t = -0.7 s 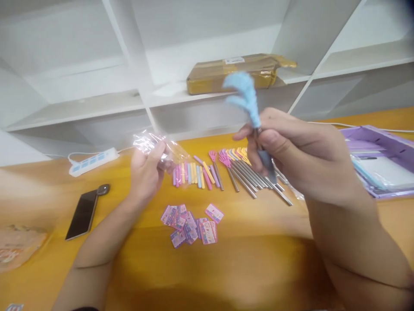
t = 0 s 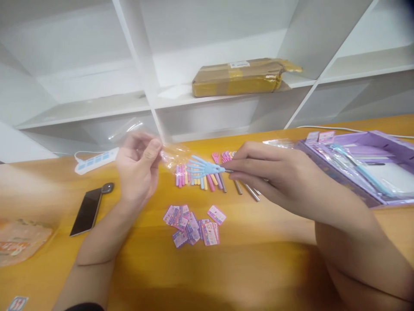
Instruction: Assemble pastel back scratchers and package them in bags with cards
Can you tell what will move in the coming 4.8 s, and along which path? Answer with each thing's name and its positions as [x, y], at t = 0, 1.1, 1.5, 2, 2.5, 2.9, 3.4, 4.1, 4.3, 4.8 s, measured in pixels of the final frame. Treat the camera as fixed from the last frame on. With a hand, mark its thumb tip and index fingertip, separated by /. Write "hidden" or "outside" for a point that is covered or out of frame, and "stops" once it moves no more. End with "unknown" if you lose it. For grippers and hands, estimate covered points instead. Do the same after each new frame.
blue back scratcher: [223, 170] [213, 160] [208, 161] [184, 155] [167, 148] [171, 149] [174, 141] [165, 130] [172, 133] [179, 140]
clear plastic bag: [152, 145] [170, 149] [167, 151] [138, 137] [131, 133] [139, 135] [168, 131] [160, 122] [168, 126] [172, 128]
left hand: [161, 140]/[151, 143] [182, 149]/[174, 147] [192, 157]/[185, 148] [159, 138]/[153, 136] [184, 149]/[178, 148] [184, 147]/[179, 148] [213, 172]/[209, 175] [191, 155]/[189, 169] [195, 156]/[193, 171] [208, 170]/[211, 169]
right hand: [238, 177]/[223, 177] [217, 166]/[213, 153] [213, 165]/[210, 142] [227, 174]/[232, 183] [213, 168]/[210, 170] [217, 173]/[202, 149] [206, 179]/[198, 147] [225, 166]/[213, 160] [221, 171]/[213, 169] [220, 177]/[218, 180]

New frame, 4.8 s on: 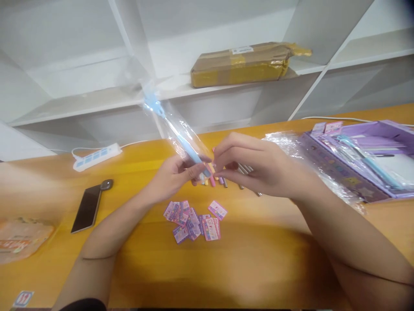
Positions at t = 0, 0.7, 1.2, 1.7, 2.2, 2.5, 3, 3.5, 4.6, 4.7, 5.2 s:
blue back scratcher: [177, 134] [186, 132] [177, 138] [176, 140] [181, 140] [188, 138] [199, 143] [191, 181] [194, 189] stops
clear plastic bag: [168, 121] [180, 126] [163, 120] [163, 123] [164, 115] [176, 111] [196, 136] [188, 175] [193, 181] stops
left hand: [208, 165]/[211, 164] [212, 178]/[212, 173] [212, 171]/[212, 171] [214, 183]/[213, 146] [212, 187]/[219, 155] [207, 184]/[216, 160] [204, 184]/[207, 170] [183, 140]/[180, 140] [187, 150]/[184, 140] [187, 149]/[185, 141] [188, 146]/[183, 151]
right hand: [221, 173]/[219, 176] [215, 171]/[220, 171] [207, 169]/[215, 160] [205, 176]/[218, 181] [206, 180]/[219, 189] [210, 179]/[228, 187] [215, 176]/[215, 181] [196, 204]/[203, 203] [224, 209]/[222, 207] [225, 211]/[217, 205] [226, 208]/[217, 204]

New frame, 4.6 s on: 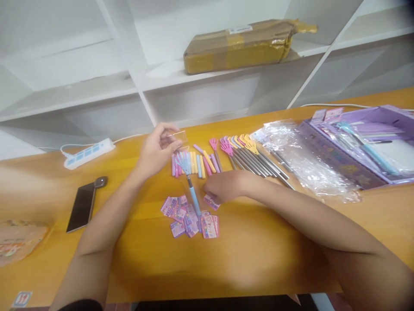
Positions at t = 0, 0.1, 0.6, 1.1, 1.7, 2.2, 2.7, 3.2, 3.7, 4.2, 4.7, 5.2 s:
blue back scratcher: [190, 184] [190, 184] [189, 185] [191, 189] [198, 195] [200, 193] [201, 192] [201, 192] [202, 195] stops
clear plastic bag: [188, 175] [188, 176] [188, 178] [190, 181] [198, 188] [200, 187] [200, 184] [201, 184] [202, 187] stops
pink printed card: [212, 201] [213, 201] [214, 202] [201, 162] [202, 147] [213, 127] [219, 120] [208, 129] [207, 136] [203, 143] [199, 151] [198, 153]
left hand: [181, 143]/[177, 133] [181, 143]/[178, 134] [182, 139]/[177, 145] [178, 133]/[179, 149] [189, 161]/[191, 133] [193, 163]/[207, 143] [197, 178]/[201, 131] [186, 179]/[199, 130] [185, 181]/[205, 134] [188, 185]/[207, 133] [188, 183]/[205, 129] [201, 172]/[201, 129]
right hand: [221, 202]/[219, 200] [222, 205]/[214, 198] [224, 201]/[214, 198] [211, 163]/[212, 164] [210, 147]/[209, 150] [213, 134]/[211, 128] [222, 129]/[228, 103] [219, 132]/[213, 119] [222, 135]/[203, 126] [208, 140]/[197, 139] [209, 147]/[199, 131] [204, 148]/[204, 135]

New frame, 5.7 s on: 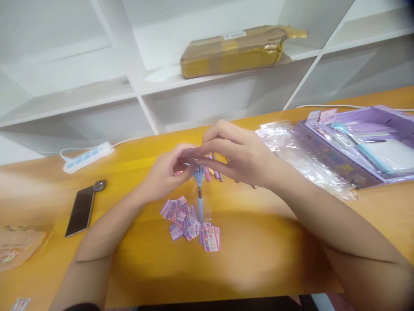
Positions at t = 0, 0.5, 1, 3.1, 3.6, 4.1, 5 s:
blue back scratcher: [200, 194] [198, 196] [197, 190] hidden [362, 147] stops
clear plastic bag: [200, 188] [198, 188] [196, 182] hidden [358, 143] stops
pink printed card: [191, 155] [193, 150] [190, 147] hidden [328, 114] stops
left hand: [198, 166]/[204, 154] [189, 157]/[194, 156] [187, 154]/[181, 166] [178, 150]/[183, 141] [177, 150]/[184, 143] [179, 151]/[186, 146] [177, 152]/[185, 147]
right hand: [201, 161]/[201, 157] [202, 154]/[197, 141] [204, 201]/[204, 197] unknown

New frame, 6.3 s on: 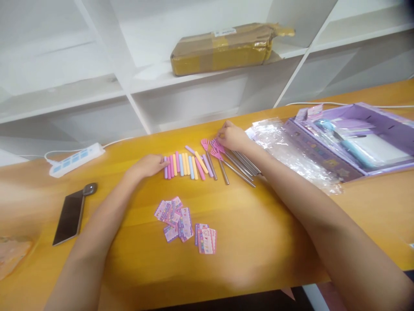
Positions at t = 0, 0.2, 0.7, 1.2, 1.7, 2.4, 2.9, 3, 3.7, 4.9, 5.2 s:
purple claw with metal shaft: hidden hidden [226, 146] [237, 141] [242, 118] [243, 107] [288, 110] [278, 112] [287, 78] [226, 95] [222, 92]
purple handle sleeve: [166, 169] [166, 169] [166, 169] [167, 170] [164, 169] [146, 148] hidden hidden hidden hidden [98, 128]
left hand: [170, 161]/[160, 169] [170, 161]/[161, 168] [170, 161]/[161, 169] [171, 161]/[161, 169] [168, 163]/[159, 170] [148, 152]/[145, 154] [150, 154]/[160, 149] [151, 156]/[161, 151] [152, 159]/[165, 153] [133, 135]/[143, 126] [132, 134]/[140, 122]
right hand: [219, 138]/[218, 139] [220, 139]/[218, 141] [222, 139]/[221, 140] [236, 118]/[236, 120] [247, 87]/[259, 68] [260, 75]/[270, 80] [303, 44]/[291, 67] [298, 49]/[286, 67] [373, 3]/[327, 51] [264, 68]/[280, 70] [257, 71]/[269, 80]

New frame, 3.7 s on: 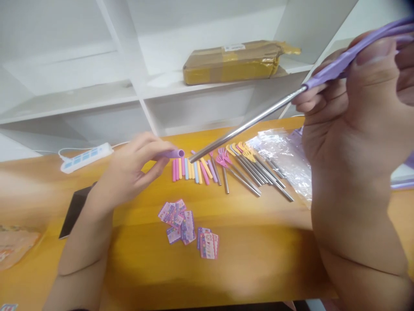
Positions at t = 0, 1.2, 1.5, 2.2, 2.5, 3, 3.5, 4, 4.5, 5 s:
purple claw with metal shaft: [294, 94] [237, 105] [233, 102] [224, 116] [225, 114] [225, 114] [224, 115] [223, 114] [215, 118] [210, 121]
purple handle sleeve: [169, 154] [157, 133] [154, 129] [155, 133] [155, 130] [155, 131] [157, 132] [162, 133] [160, 133] [157, 133]
left hand: [164, 159]/[177, 155] [148, 137]/[158, 129] [148, 136]/[156, 125] [151, 139]/[160, 131] [150, 136]/[159, 127] [149, 137]/[158, 128] [151, 139]/[161, 129] [155, 141]/[164, 130] [156, 141]/[164, 131] [153, 138]/[161, 130]
right hand: [368, 40]/[330, 74] [273, 84]/[288, 86] [266, 86]/[277, 94] [250, 108]/[250, 102] [252, 108]/[254, 100] [253, 109]/[255, 100] [247, 110]/[251, 105] [246, 107]/[245, 99] [240, 109]/[228, 116] [233, 116]/[226, 120]

